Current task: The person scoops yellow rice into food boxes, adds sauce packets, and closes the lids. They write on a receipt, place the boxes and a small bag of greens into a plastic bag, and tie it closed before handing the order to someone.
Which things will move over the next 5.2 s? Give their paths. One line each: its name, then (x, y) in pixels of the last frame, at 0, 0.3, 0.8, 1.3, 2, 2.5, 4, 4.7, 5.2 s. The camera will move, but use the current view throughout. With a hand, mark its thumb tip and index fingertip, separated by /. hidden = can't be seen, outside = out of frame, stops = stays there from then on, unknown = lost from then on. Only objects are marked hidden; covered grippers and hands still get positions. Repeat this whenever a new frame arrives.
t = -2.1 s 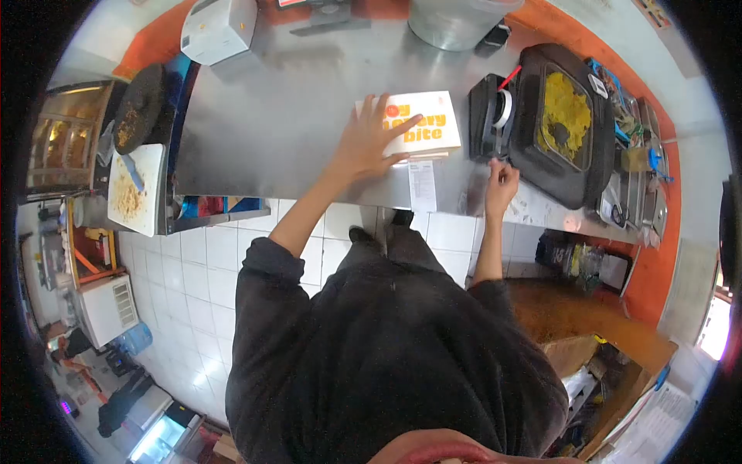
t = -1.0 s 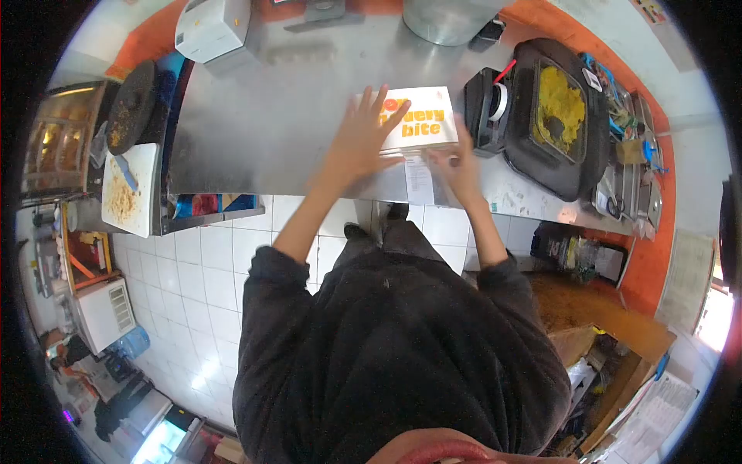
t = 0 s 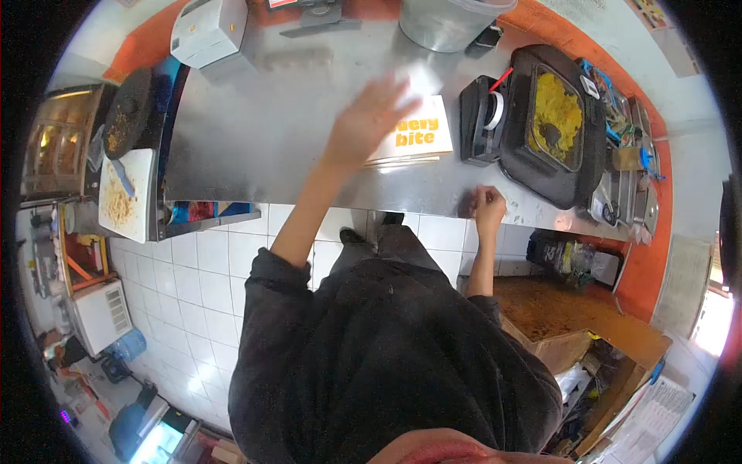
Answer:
white paper receipt: (417, 84) (395, 125) stops
small bag of greens: hidden hidden hidden hidden hidden hidden (425, 99) (410, 137) (393, 142)
small bag of greens: hidden hidden hidden hidden hidden hidden (411, 149) (429, 184) (466, 149)
left hand: (384, 115)/(404, 96) (390, 171)/(405, 156) (390, 171)/(403, 154) (343, 85)/(348, 81) (357, 44)/(364, 38) (283, 14)/outside (389, 94)/(392, 89) (394, 121)/(399, 110) (390, 124)/(391, 110)
right hand: (483, 179)/(483, 184) (426, 122)/(424, 117) (435, 106)/(422, 48) (451, 5)/outside outside outside (418, 76)/(420, 80) (434, 200)/(433, 193) (458, 159)/(461, 151)

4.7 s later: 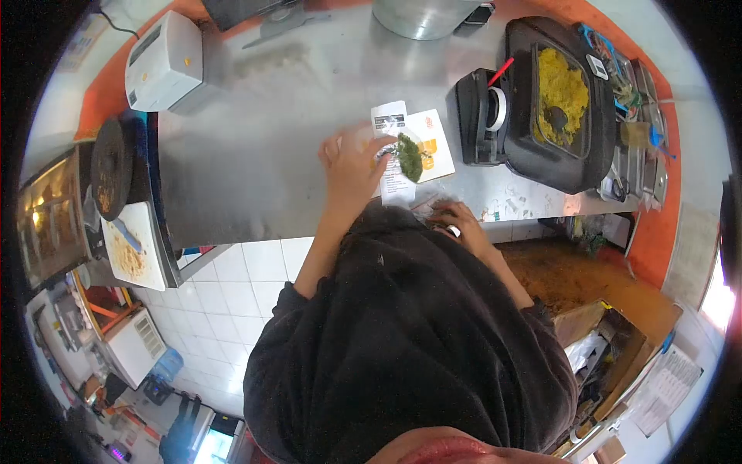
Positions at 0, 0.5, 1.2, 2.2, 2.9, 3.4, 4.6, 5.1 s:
white food box with orange lettering: (408, 151) (408, 151) (394, 159) (580, 339) (582, 344) (582, 344) hidden hidden
white paper receipt: (393, 153) (393, 153) (394, 145) (581, 339) (583, 342) (583, 342) hidden hidden
small bag of greens: (407, 157) (389, 167) (387, 172) (575, 331) (574, 332) (574, 332) hidden hidden
small bag of greens: (434, 212) (470, 209) hidden hidden hidden hidden hidden hidden
clear plastic carrier bag: hidden hidden hidden (582, 375) (582, 368) (570, 440) (492, 446) (498, 457)
left hand: (387, 158)/(391, 144) (383, 166)/(381, 148) (380, 179)/(364, 152) (590, 346)/(591, 335) (576, 383)/(579, 379) (563, 399)/(565, 395) (498, 430)/(496, 425) (502, 442)/(505, 441)
right hand: (440, 222)/(438, 216) (462, 202)/(464, 198) (420, 172)/(422, 159) (579, 357)/(574, 351) (574, 361)/(576, 361) (571, 432)/(565, 428) (467, 454)/(462, 449) (479, 452)/(477, 452)

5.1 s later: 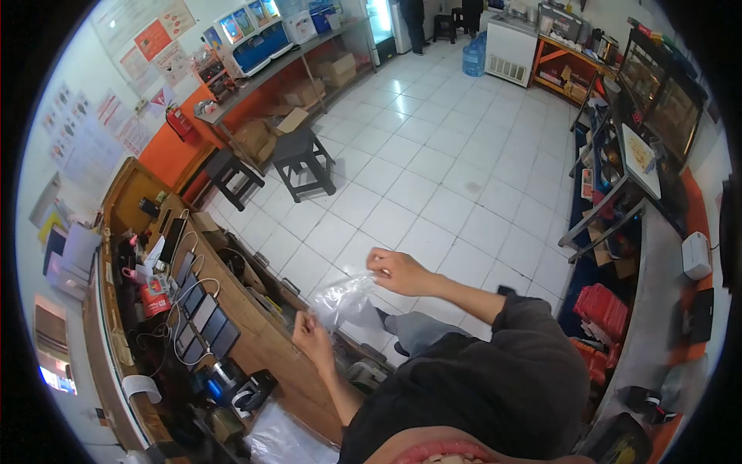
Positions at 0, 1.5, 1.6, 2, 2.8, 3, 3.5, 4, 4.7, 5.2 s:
clear plastic carrier bag: (344, 304) (333, 275) (361, 260) (388, 286) (439, 221) (456, 247) (396, 275) (339, 402) (326, 403) (336, 407)
left hand: (319, 317)/(317, 324) (304, 313)/(303, 314) (313, 303)/(313, 308) (352, 283)/(352, 284) (411, 279)/(405, 278) (440, 283)/(443, 283) (378, 350)/(386, 345) (335, 457)/(333, 447) (327, 436)/(326, 432) (333, 409)/(324, 431)
right hand: (376, 277)/(379, 274) (376, 259)/(382, 259) (396, 247)/(398, 239) (373, 277)/(355, 259) (492, 221)/(482, 222) (478, 220)/(473, 223) (385, 220)/(389, 223) (312, 349)/(315, 346) (329, 402)/(320, 423) (327, 391)/(310, 417)

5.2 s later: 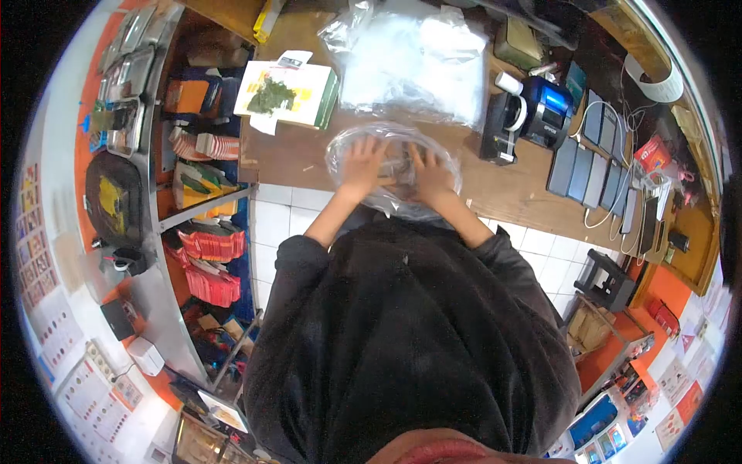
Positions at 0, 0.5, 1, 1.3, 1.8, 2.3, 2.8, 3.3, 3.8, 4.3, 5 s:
white food box with orange lettering: (286, 94) (286, 94) (286, 94) (288, 90) (348, 93) (371, 154) (381, 156) stops
white paper receipt: (276, 92) (276, 92) (276, 92) (284, 91) (363, 82) (379, 154) stops
small bag of greens: (272, 95) (272, 95) (272, 95) (282, 95) (338, 117) (370, 165) (446, 150) (463, 165) (452, 149) (370, 153) (381, 152)
small clear plastic wrapper: hidden hidden hidden hidden hidden hidden hidden hidden hidden (423, 14) (450, 19)
left hand: (391, 178)/(386, 140) (366, 181)/(384, 136) (326, 149)/(334, 108) (252, 82)/(256, 75) (286, 103)/(295, 64) (346, 149)/(337, 116) (319, 133)/(318, 114) (310, 115)/(324, 113) (310, 116)/(318, 112) (314, 87)/(323, 83) (433, 31)/(432, 29)
right hand: (409, 196)/(415, 144) (425, 171)/(416, 133) (374, 146)/(385, 111) (287, 83)/(316, 75) (349, 99)/(385, 79) (372, 165)/(403, 130) (443, 146)/(441, 134) (454, 165)/(469, 144) (447, 147)/(460, 124) (361, 148)/(366, 103) (458, 39)/(456, 35)

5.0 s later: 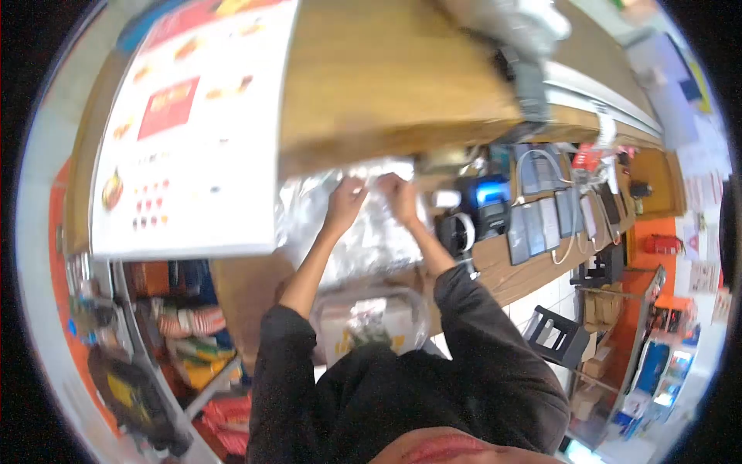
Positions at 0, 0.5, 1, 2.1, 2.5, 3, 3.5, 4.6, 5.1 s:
white food box with orange lettering: (368, 332) (368, 332) (368, 332) (368, 332) (368, 332) (368, 332) (368, 332) (370, 379) (374, 376)
white paper receipt: (368, 319) (368, 319) (368, 319) (368, 319) (368, 319) (368, 319) (368, 319) (373, 356) (368, 364)
small bag of greens: (369, 336) (369, 336) (369, 336) (369, 336) (369, 336) (369, 336) (369, 336) (374, 395) (378, 390)
clear plastic carrier bag: (370, 322) (370, 322) (370, 322) (372, 319) (372, 317) (372, 328) (371, 349) (385, 387) (380, 383)
small clear plastic wrapper: (377, 183) (406, 174) (520, 172) hidden hidden hidden hidden hidden hidden
left hand: (362, 190)/(359, 185) (388, 181)/(386, 171) (357, 195)/(362, 189) (311, 341)/(297, 323) (318, 319)/(313, 315) (321, 314)/(310, 309) (308, 398)/(295, 392) (290, 443)/(321, 411) (302, 438)/(329, 418)
right hand: (386, 185)/(383, 181) (397, 174)/(397, 178) (542, 197)/(533, 185) (405, 292)/(406, 291) (416, 299)/(418, 296) (409, 294)/(419, 295) (452, 365)/(459, 362) (475, 389)/(461, 364) (458, 400)/(442, 385)

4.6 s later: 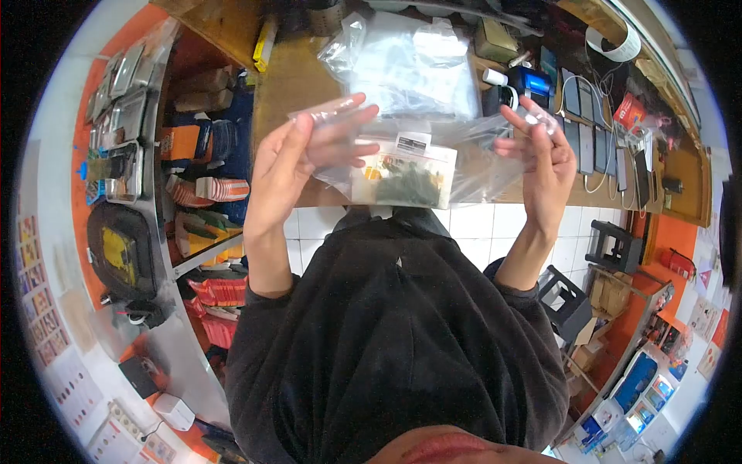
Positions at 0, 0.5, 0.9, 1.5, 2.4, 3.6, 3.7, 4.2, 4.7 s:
white food box with orange lettering: (403, 174) (408, 173) (400, 164) (401, 173) (414, 170) (450, 142) (447, 141) (440, 155) (440, 161)
small bag of greens: (406, 183) (412, 177) (398, 177) hidden hidden hidden (465, 160) (456, 161) (448, 169)
clear plastic carrier bag: (423, 165) (417, 162) (399, 166) (408, 179) (440, 168) (457, 138) (452, 137) (442, 144) (443, 155)
left hand: (310, 112)/(360, 108) (323, 134)/(363, 132) (386, 212)/(377, 177) (394, 182)/(398, 172) (446, 205)/(461, 166) (484, 135)/(495, 126) (483, 128)/(485, 132) (470, 122)/(477, 129) (476, 131)/(481, 141)
right hand: (536, 123)/(517, 103) (517, 142)/(497, 129) (402, 186)/(416, 154) (433, 180)/(421, 154) (427, 196)/(416, 166) (485, 27)/(486, 25) (485, 27)/(486, 25) (509, 69)/(505, 69) (480, 152)/(482, 148)

